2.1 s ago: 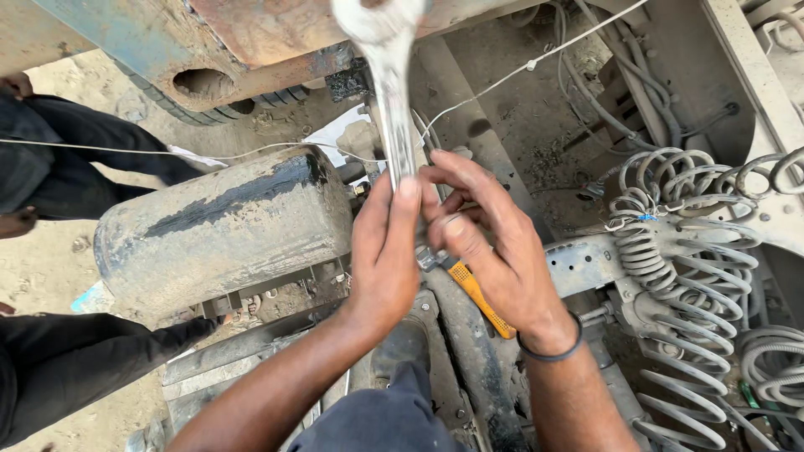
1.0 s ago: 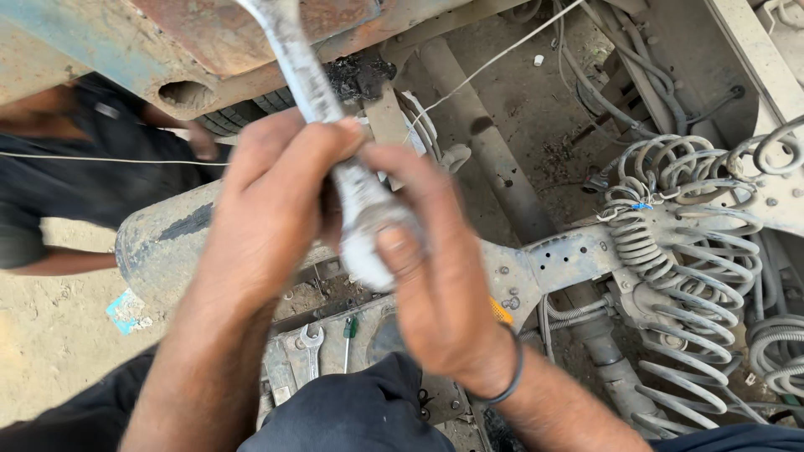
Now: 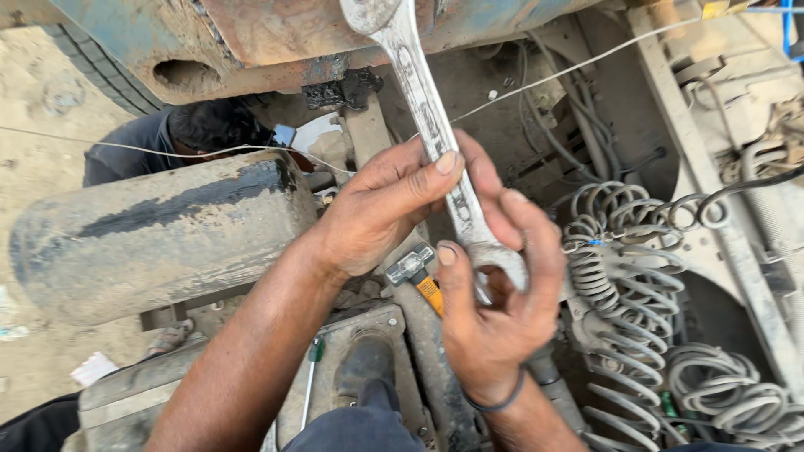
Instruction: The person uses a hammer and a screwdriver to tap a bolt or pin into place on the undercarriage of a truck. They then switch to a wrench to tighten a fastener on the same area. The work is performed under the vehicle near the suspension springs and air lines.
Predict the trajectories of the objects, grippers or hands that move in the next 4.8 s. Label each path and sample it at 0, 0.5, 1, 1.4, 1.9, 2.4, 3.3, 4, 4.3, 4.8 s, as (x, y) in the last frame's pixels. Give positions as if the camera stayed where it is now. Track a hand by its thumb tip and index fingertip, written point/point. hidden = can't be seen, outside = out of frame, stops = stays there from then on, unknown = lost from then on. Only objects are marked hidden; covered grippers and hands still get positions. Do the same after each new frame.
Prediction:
large silver open-ended wrench: (435, 136) (441, 120) (467, 78) (494, 88) (481, 70) (531, 66) outside (512, 61) (530, 40) outside
left hand: (450, 159)/(487, 187) (412, 98)/(449, 177) (493, 67)/(506, 118) (534, 62)/(535, 130) (515, 69)/(530, 104) (527, 15)/(615, 70) outside/(559, 95) (543, 33)/(524, 112) (537, 13)/(538, 104) outside/(500, 40)
right hand: (450, 250)/(528, 204) (444, 215)/(472, 182) (533, 170)/(535, 131) (536, 166)/(558, 134) (516, 142)/(549, 102) (594, 135)/(599, 60) (590, 87)/(596, 40) (564, 117)/(589, 85) (581, 94)/(617, 64) (622, 49)/outside

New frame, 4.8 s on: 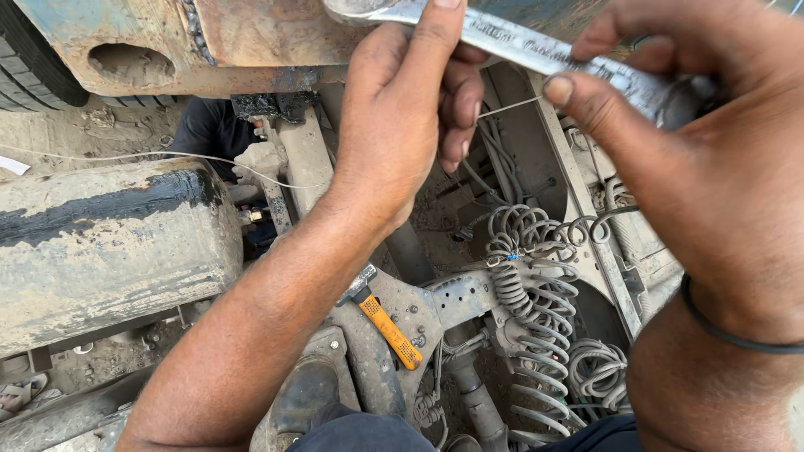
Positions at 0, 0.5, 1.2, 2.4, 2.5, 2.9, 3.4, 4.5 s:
large silver open-ended wrench: (528, 48) (473, 83) (513, 133) (407, 152) (391, 172) (395, 173) (421, 129) (441, 94)
left hand: outside/(466, 76) (450, 11)/(446, 90) (444, 55)/(471, 110) (397, 144)/(403, 129) (335, 164)/(344, 126) (379, 250)/(391, 251) (420, 184)/(444, 194) (449, 138)/(481, 138)
right hand: (567, 96)/(595, 55) (504, 124)/(527, 98) (555, 196)/(617, 163) (481, 191)/(480, 171) (500, 178)/(482, 158) (444, 98)/(462, 10) (431, 114)/(428, 67) (442, 84)/(431, 66)

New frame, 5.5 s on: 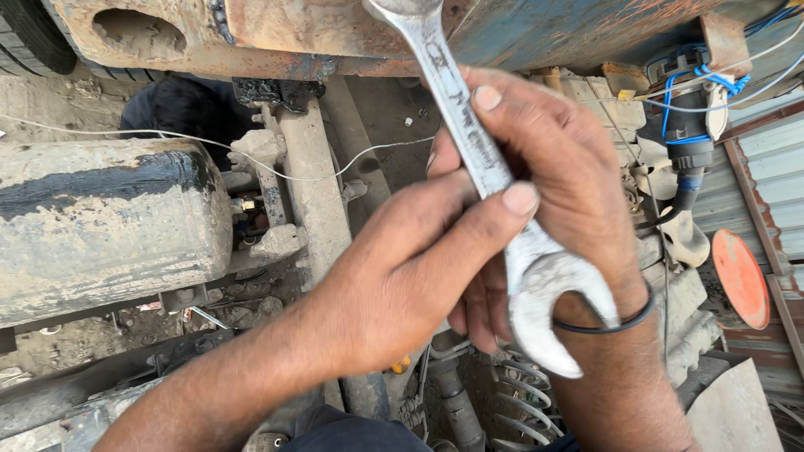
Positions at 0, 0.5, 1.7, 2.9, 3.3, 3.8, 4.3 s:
large silver open-ended wrench: (477, 151) (515, 121) (420, 137) (399, 133) (397, 223) (250, 114) (273, 113)
small sledgehammer with yellow handle: (398, 364) (398, 364) (398, 364) (398, 364) (398, 364) (398, 364) (391, 318)
left hand: (519, 191)/(517, 260) (570, 160)/(561, 221) (448, 193)/(443, 216) (403, 178)/(378, 197) (390, 256)/(369, 199) (237, 167)/(271, 168) (256, 142)/(302, 150)
right hand: (495, 99)/(447, 79) (520, 71)/(470, 53) (461, 214)/(443, 182) (441, 191)/(457, 169) (437, 237)/(437, 212) (353, 257)/(358, 252) (336, 325)/(344, 299)

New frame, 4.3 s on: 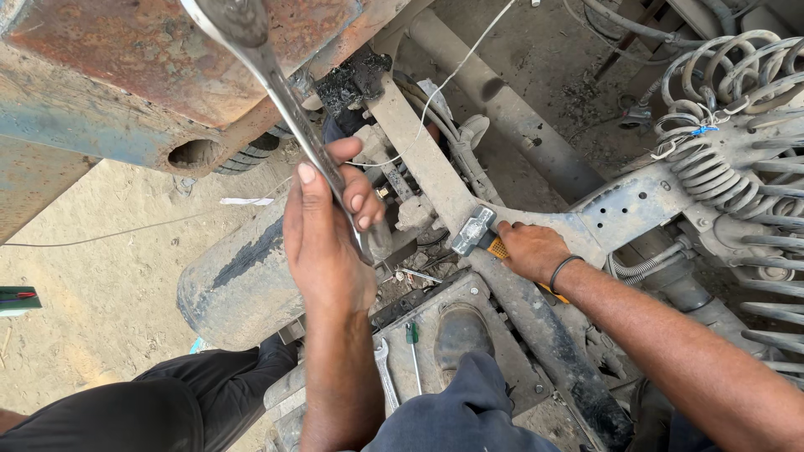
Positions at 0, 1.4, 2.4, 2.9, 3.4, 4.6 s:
large silver open-ended wrench: (305, 136) (319, 139) (280, 130) (280, 131) (290, 111) (358, 126)
left hand: (300, 169)/(350, 147) (305, 156)/(340, 174) (262, 147)/(303, 159) (265, 147)/(308, 157) (288, 127)/(319, 129) (334, 115)/(385, 138)
right hand: (507, 263)/(509, 235) (521, 255)/(504, 235) stops

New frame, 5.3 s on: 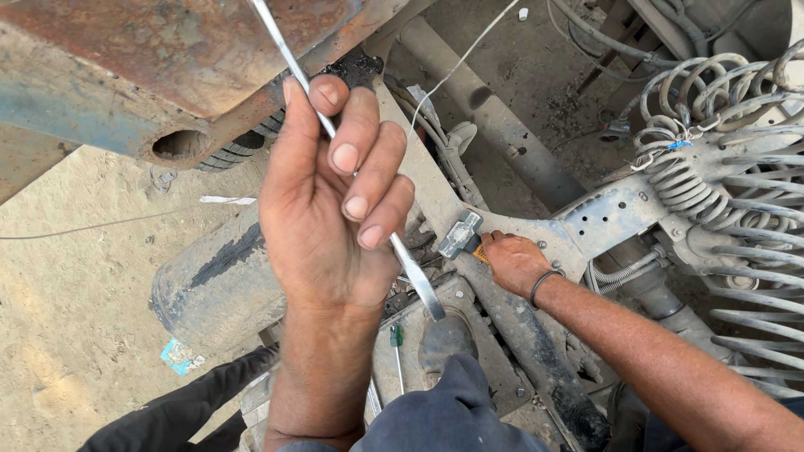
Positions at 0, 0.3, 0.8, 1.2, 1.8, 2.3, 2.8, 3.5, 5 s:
large silver open-ended wrench: (342, 144) (388, 136) (479, 65) (442, 79) (434, 86) (447, 60) (415, 75) (392, 78) (394, 68)
small sledgehammer with yellow handle: (496, 260) (495, 250) (548, 271) (551, 267) (540, 268) (517, 252) (516, 241) (689, 297) (622, 218)
left hand: (281, 94)/(332, 120) (299, 49)/(362, 74) outside (352, 10)/(431, 19) (348, 21)/(455, 43) outside outside/(392, 18) outside/(368, 29) outside/(358, 22)
right hand: (502, 262)/(491, 243) (506, 256)/(503, 241) (523, 250)/(520, 244) (535, 247)/(535, 240) (515, 253)/(515, 236) (514, 256)/(510, 228) (491, 242)/(501, 232) (562, 266)/(562, 251) (554, 222)/(579, 202)

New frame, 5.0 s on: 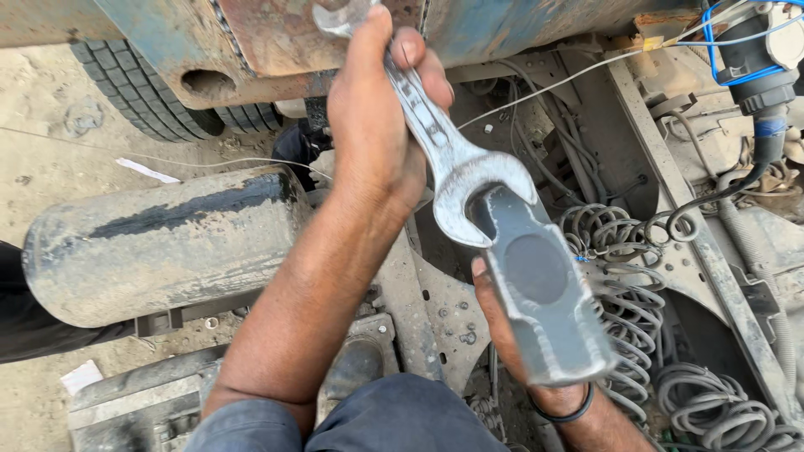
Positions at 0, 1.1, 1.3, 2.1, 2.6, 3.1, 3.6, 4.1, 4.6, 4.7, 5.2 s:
large silver open-ended wrench: (415, 107) (405, 112) (408, 110) (405, 111) (372, 136) (373, 150) (338, 303) (341, 376) (361, 364) (368, 355) (297, 369)
small sledgehammer with yellow handle: (538, 286) (557, 337) (606, 364) (632, 372) (590, 277) (556, 352) (449, 264) (426, 308) (425, 308) (431, 306) (448, 290)
left hand: (373, 14)/(404, 63) (368, 12)/(392, 65) (371, 16)/(401, 67) (371, 20)/(397, 72) (355, 54)/(369, 115) (368, 79)/(382, 135) (357, 294)/(340, 328) (366, 360)/(346, 383) (383, 352)/(362, 374) (391, 347)/(373, 367) (308, 356)/(300, 369)
right hand: (489, 274)/(509, 266) (488, 278)/(503, 273) (518, 308)/(525, 292) (532, 317)/(526, 299) (510, 252)/(509, 269) (502, 276)/(511, 248) (442, 274)/(454, 262) (418, 317)/(429, 299) (425, 327)/(437, 305) (430, 324)/(442, 301) (444, 306)/(457, 286)

